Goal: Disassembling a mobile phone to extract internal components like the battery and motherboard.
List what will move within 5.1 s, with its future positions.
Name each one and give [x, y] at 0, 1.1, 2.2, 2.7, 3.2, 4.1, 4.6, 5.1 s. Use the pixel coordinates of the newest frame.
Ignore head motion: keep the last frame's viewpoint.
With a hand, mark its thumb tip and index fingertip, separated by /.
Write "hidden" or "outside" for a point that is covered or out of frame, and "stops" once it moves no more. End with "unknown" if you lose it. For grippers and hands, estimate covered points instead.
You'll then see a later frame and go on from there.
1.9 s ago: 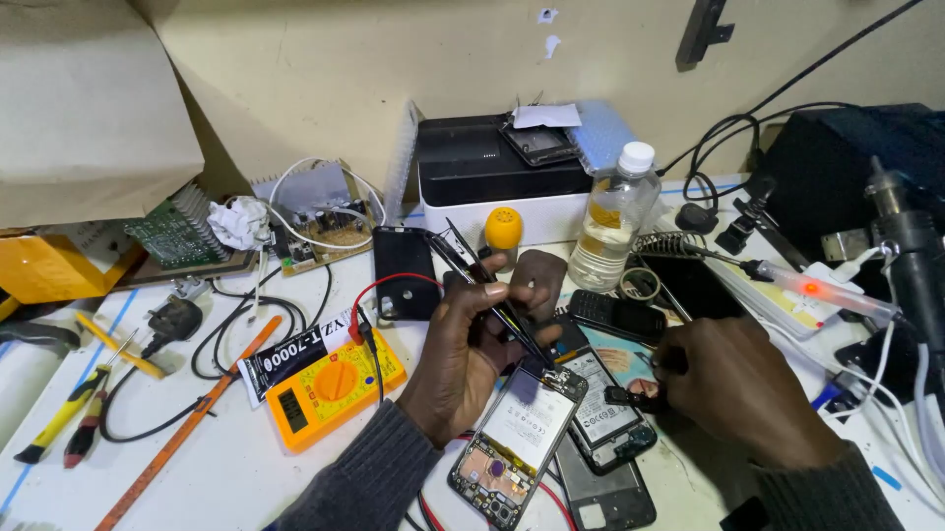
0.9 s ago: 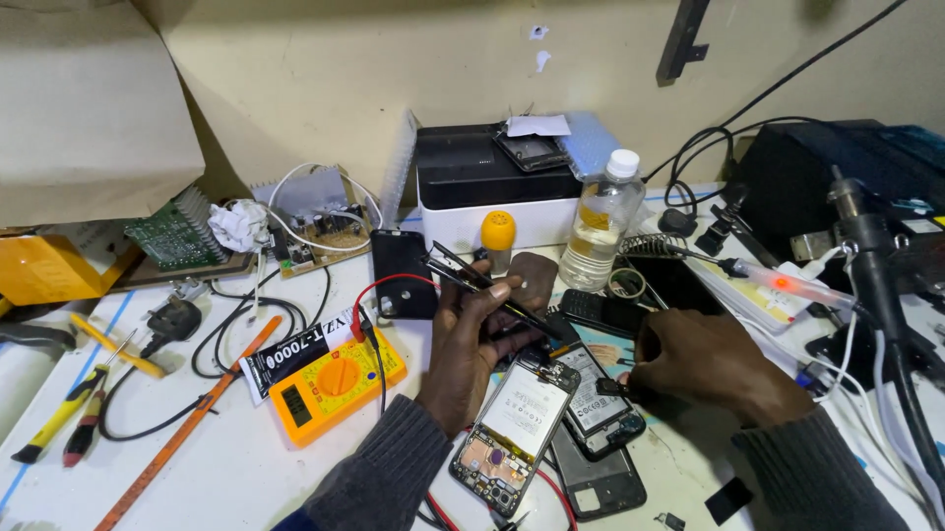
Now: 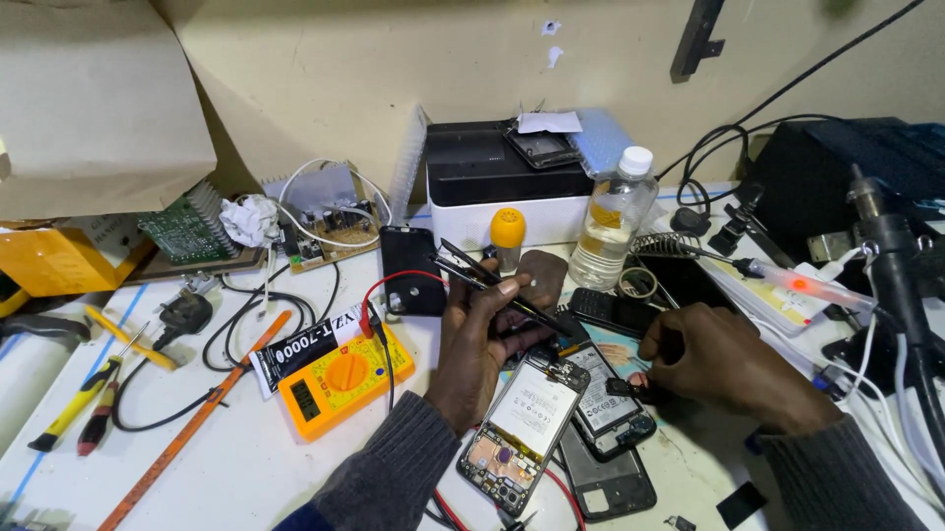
right hand: [643, 380]/[647, 367] [640, 385]/[628, 355] [655, 388]/[632, 354] [662, 388]/[636, 379] [673, 387]/[669, 387] [689, 401]/[689, 395] [681, 406]/[685, 398] [606, 309]/[610, 290]

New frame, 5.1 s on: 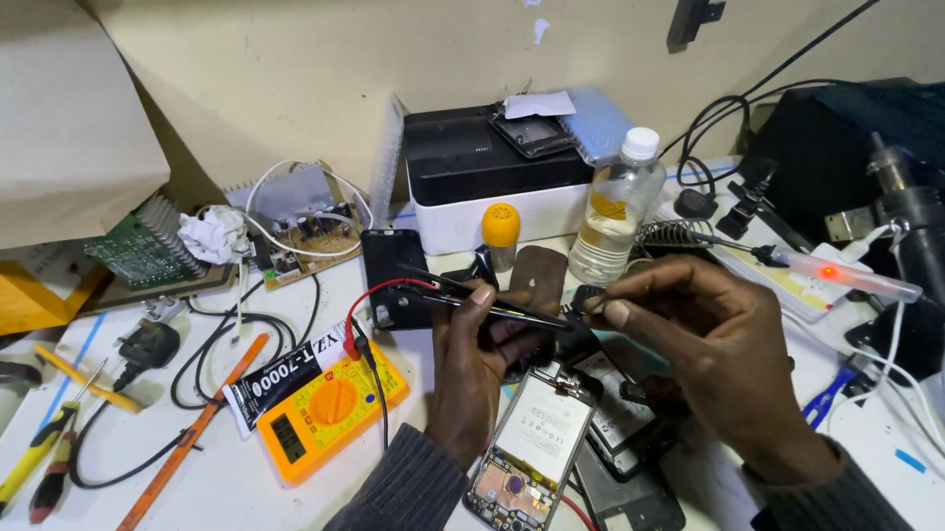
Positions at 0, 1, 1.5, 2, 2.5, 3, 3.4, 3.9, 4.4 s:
black smartphone body with yellow-edged battery: [487, 310] [488, 313] [493, 321] [497, 319] [495, 318] [498, 317] [506, 326] [480, 309] [495, 316]
black phone back cover with orange flex cable: [480, 292] [487, 295] [491, 301] [491, 285] [488, 283] [490, 285] [502, 294] [475, 286] [486, 288]
small thin metal prying blade: [592, 307] [572, 332] [574, 347] [571, 352] [586, 345] [574, 345] [590, 324] [581, 343] [584, 339]
left hand: [482, 290]/[494, 287] [505, 300]/[489, 286] [511, 305]/[488, 285] [528, 298]/[466, 242] [524, 292]/[470, 251] [530, 299]/[487, 259] [545, 305]/[499, 275] [503, 284]/[464, 247] [522, 292]/[458, 246]
right hand: [611, 316]/[614, 294] [580, 348]/[597, 352] [582, 366]/[618, 368] [592, 363]/[615, 375] [592, 353]/[624, 366] [576, 357]/[607, 364] [608, 320]/[629, 327] [593, 351]/[617, 365] [585, 367]/[608, 377]

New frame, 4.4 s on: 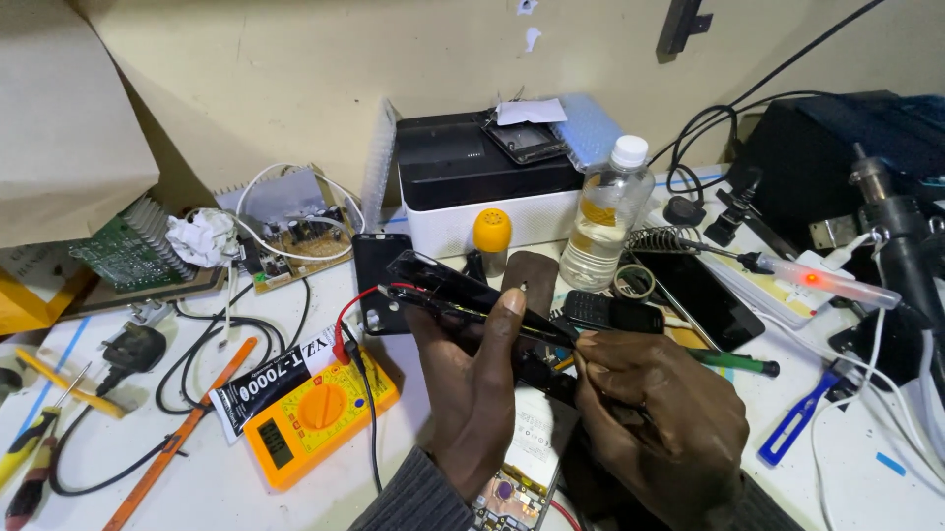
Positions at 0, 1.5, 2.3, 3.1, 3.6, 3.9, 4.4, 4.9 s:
black smartphone body with yellow-edged battery: [484, 322] [493, 317] [499, 308] [511, 319] [505, 324] [503, 324] [508, 326] [513, 340]
black phone back cover with orange flex cable: [475, 294] [496, 289] [501, 286] [520, 289] [532, 284] [532, 285] [528, 300] [530, 313]
small thin metal prying blade: [573, 345] [584, 364] [598, 358] hidden hidden hidden hidden hidden
left hand: [511, 298]/[448, 251] [543, 299]/[482, 249] [520, 288]/[509, 272] [556, 316]/[519, 277] [540, 332]/[502, 270] [536, 339]/[490, 265] [545, 332]/[512, 280] [546, 347]/[525, 312]
right hand: [573, 374]/[596, 384] [593, 382]/[605, 378] [623, 362]/[654, 366] [596, 352]/[584, 353] [608, 346]/[601, 345] [611, 342]/[600, 352] [597, 354]/[588, 328] [592, 366]/[571, 334]

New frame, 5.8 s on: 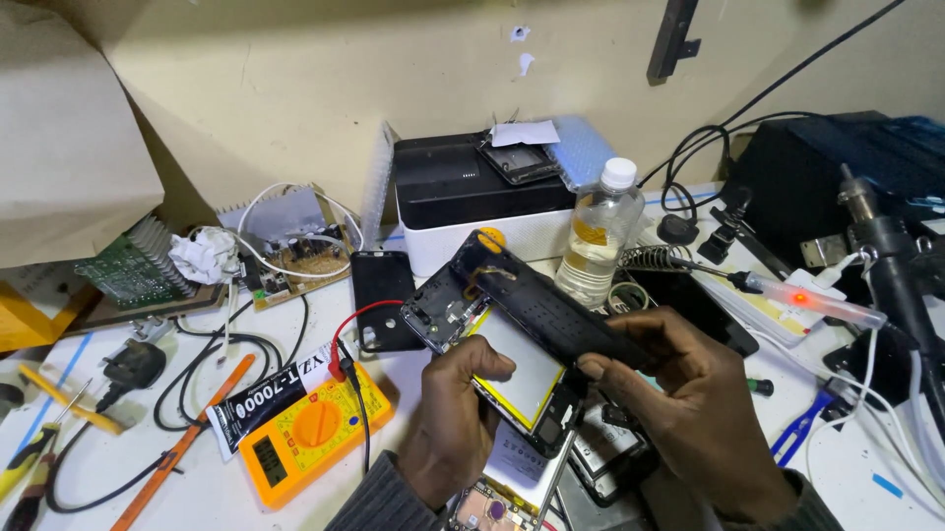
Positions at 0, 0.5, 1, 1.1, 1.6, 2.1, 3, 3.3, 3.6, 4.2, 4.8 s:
black smartphone body with yellow-edged battery: [499, 357] [503, 360] [503, 371] [507, 372] [503, 375] [503, 362] [507, 364] [497, 356] [472, 344] [458, 351] [467, 341]
black phone back cover with orange flex cable: [549, 311] [557, 315] [567, 313] [572, 316] [583, 307] [588, 297] [588, 279] [567, 272] [523, 282] [499, 291] [485, 263]
left hand: [499, 363]/[491, 369] [501, 367]/[524, 387] [487, 393]/[530, 392] [502, 383]/[524, 400] [491, 391]/[520, 396] [493, 372]/[518, 386] [526, 309]/[513, 257] [514, 303]/[494, 263] [484, 302]/[456, 277] [472, 317]/[433, 302] [465, 296]/[426, 292]
right hand: [585, 369]/[598, 339] [589, 361]/[583, 355] [582, 369]/[583, 372] [587, 368]/[591, 372] [603, 368]/[597, 367] [611, 364]/[604, 332] [613, 361]/[604, 365] [622, 353]/[600, 389] [650, 348]/[631, 310] [644, 342]/[620, 301] [622, 329]/[639, 331]

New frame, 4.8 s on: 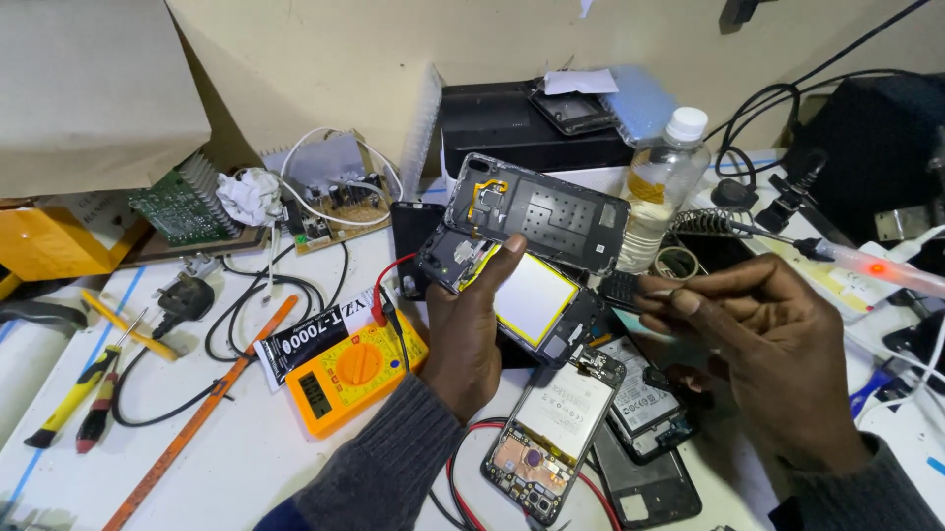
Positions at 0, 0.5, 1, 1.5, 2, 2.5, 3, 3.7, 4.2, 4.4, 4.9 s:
black smartphone body with yellow-edged battery: [514, 295] [518, 287] [518, 286] [519, 291] [528, 300] [514, 294] [513, 292] [521, 283] [520, 285] [528, 291] [614, 299]
black phone back cover with orange flex cable: [537, 215] [549, 195] [543, 187] [536, 189] [554, 203] [533, 197] [528, 202] [540, 185] [536, 177] [539, 196] [567, 228]
small thin metal prying blade: [659, 296] [621, 330] [630, 315] [613, 330] [594, 331] [604, 332] [603, 333] [698, 348] hidden hidden hidden
left hand: [519, 247]/[471, 244] [533, 233]/[478, 198] [539, 234]/[455, 214] [538, 235]/[458, 205] [557, 249]/[509, 210] [525, 240]/[446, 223] [520, 240]/[440, 222] [522, 221]/[456, 195] [525, 219]/[435, 191] [537, 233]/[455, 197] [448, 224]/[584, 227]
right hand: [682, 292]/[700, 295] [642, 337]/[665, 341] [646, 333]/[676, 353] [636, 329]/[654, 356] [614, 335]/[635, 358] [629, 336]/[649, 355] [628, 337]/[652, 351] [734, 352]/[771, 358] [654, 328]/[616, 348] [614, 350]/[609, 359] [707, 275]/[700, 293]

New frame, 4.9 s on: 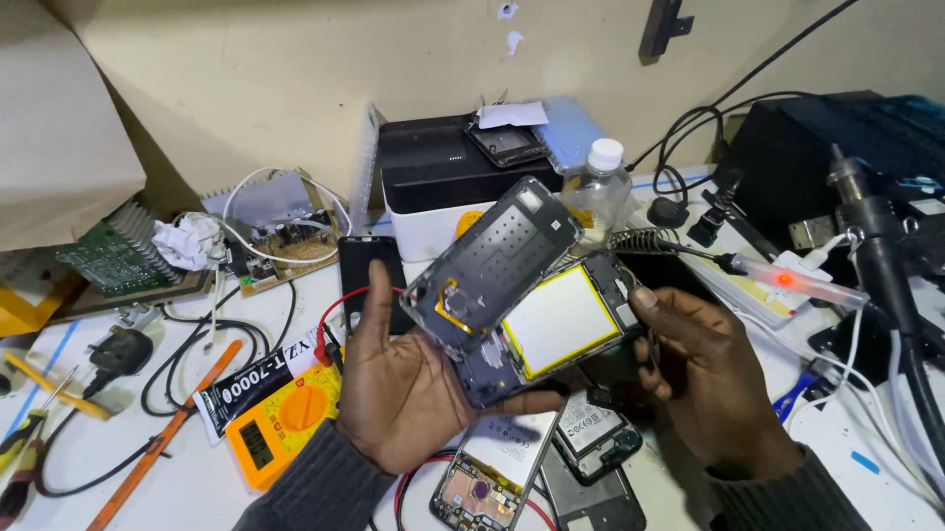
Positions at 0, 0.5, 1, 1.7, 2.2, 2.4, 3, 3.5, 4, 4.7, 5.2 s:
black smartphone body with yellow-edged battery: [546, 327] [586, 422] [590, 471] [473, 348] [431, 318] [439, 321] [466, 343] [471, 344] [476, 341] [473, 344] [478, 352]
black phone back cover with orange flex cable: [492, 264] [563, 410] [562, 420] [417, 313] [372, 309] [386, 311] [421, 323] [424, 330] [430, 322] [427, 329] [436, 336]
left hand: [373, 267]/[509, 261] [504, 329]/[609, 350] [596, 413]/[610, 364] [398, 288]/[498, 280] [362, 271]/[444, 256] [375, 273]/[461, 271] [428, 320]/[487, 290] [432, 323]/[467, 268] [432, 314]/[495, 292] [437, 323]/[470, 273] [447, 332]/[476, 277]
right hand: [636, 297]/[632, 314] [618, 317]/[629, 345] [583, 337]/[579, 326] [650, 298]/[627, 276] [597, 349]/[572, 347] [555, 384]/[521, 371] [525, 410]/[522, 374] [539, 396]/[535, 365] outside/[657, 524] [576, 330]/[566, 355] [591, 487]/[552, 430]

